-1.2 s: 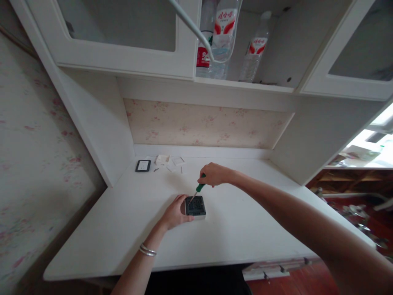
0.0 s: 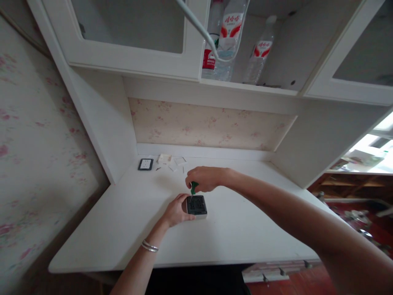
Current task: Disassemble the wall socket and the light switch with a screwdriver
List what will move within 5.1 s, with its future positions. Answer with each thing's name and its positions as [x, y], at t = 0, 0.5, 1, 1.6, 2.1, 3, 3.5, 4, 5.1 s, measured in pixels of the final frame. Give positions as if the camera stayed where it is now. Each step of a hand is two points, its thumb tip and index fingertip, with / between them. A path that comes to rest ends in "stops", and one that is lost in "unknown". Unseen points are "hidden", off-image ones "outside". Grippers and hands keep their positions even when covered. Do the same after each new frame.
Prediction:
right hand: [195, 193]/[189, 188] [191, 191]/[187, 184] [189, 186]/[186, 180] [192, 185]/[185, 183] [188, 186]/[187, 182] [188, 190]/[184, 181] [187, 184]/[187, 182] [187, 185]/[187, 179] [194, 188]/[186, 183]

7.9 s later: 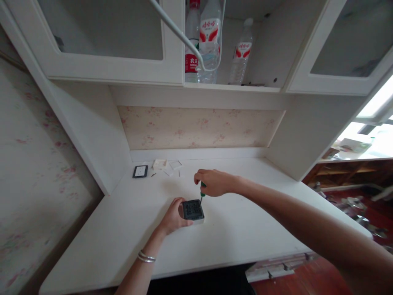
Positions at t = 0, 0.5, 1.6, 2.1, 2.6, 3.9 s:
green-handled screwdriver: [203, 191] [200, 190] [214, 211] [210, 214] [211, 219] hidden
dark grey socket module: [193, 210] [193, 209] [190, 204] stops
left hand: [191, 223]/[187, 201] [191, 223]/[186, 202] [189, 217]/[183, 198] [188, 215]/[182, 197] [189, 215]/[182, 195] [190, 216]/[184, 194]
right hand: [203, 188]/[197, 185] [199, 193]/[196, 186] [218, 217]/[214, 210] [212, 220]/[209, 215] [206, 203]/[203, 202] [200, 204]/[198, 201]

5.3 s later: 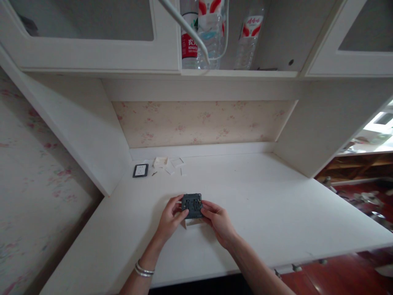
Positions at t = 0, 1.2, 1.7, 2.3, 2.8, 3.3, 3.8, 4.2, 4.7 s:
left hand: [187, 210]/[183, 196] [184, 204]/[187, 202] [184, 205]/[188, 203] [184, 205]/[188, 202] [184, 205]/[187, 201] [184, 205]/[186, 200] [183, 206]/[185, 202] [188, 211]/[189, 205] [187, 209]/[188, 207]

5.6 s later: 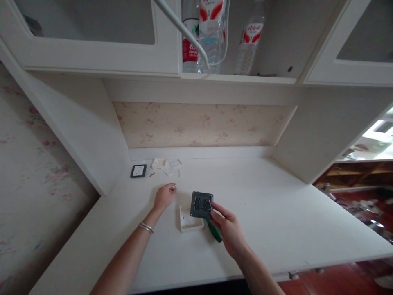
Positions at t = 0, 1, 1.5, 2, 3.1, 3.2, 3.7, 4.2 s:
dark grey socket module: [201, 205] [190, 202] [184, 198] [170, 192] [172, 190] [174, 191] [175, 194] [175, 198]
small metal screw: [175, 188] [172, 180] stops
small metal screw: hidden hidden [190, 198] [188, 186] [173, 180] stops
left hand: [176, 190]/[176, 184] [184, 201]/[186, 201] [178, 197]/[181, 196] [165, 194]/[167, 194] [167, 194]/[168, 191] [170, 195]/[170, 191] stops
right hand: [213, 211]/[210, 203] [198, 206]/[197, 197] [193, 198]/[189, 197] [188, 183]/[186, 183] [176, 191]/[175, 184] [178, 195]/[177, 184] [181, 197]/[181, 188] [179, 202]/[180, 191]

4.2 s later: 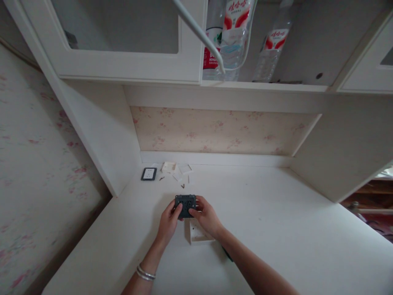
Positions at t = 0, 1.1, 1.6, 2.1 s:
dark grey socket module: [185, 206] [189, 206] [187, 204] [168, 189]
white square mounting box: [200, 232] [200, 232] [200, 232] [198, 222]
left hand: [182, 205]/[182, 199] [187, 210]/[188, 201] [183, 206]/[185, 200] [166, 190]/[166, 190]
right hand: [190, 211]/[191, 199] [193, 210]/[193, 199] [196, 206]/[196, 196] [202, 238]/[203, 240]

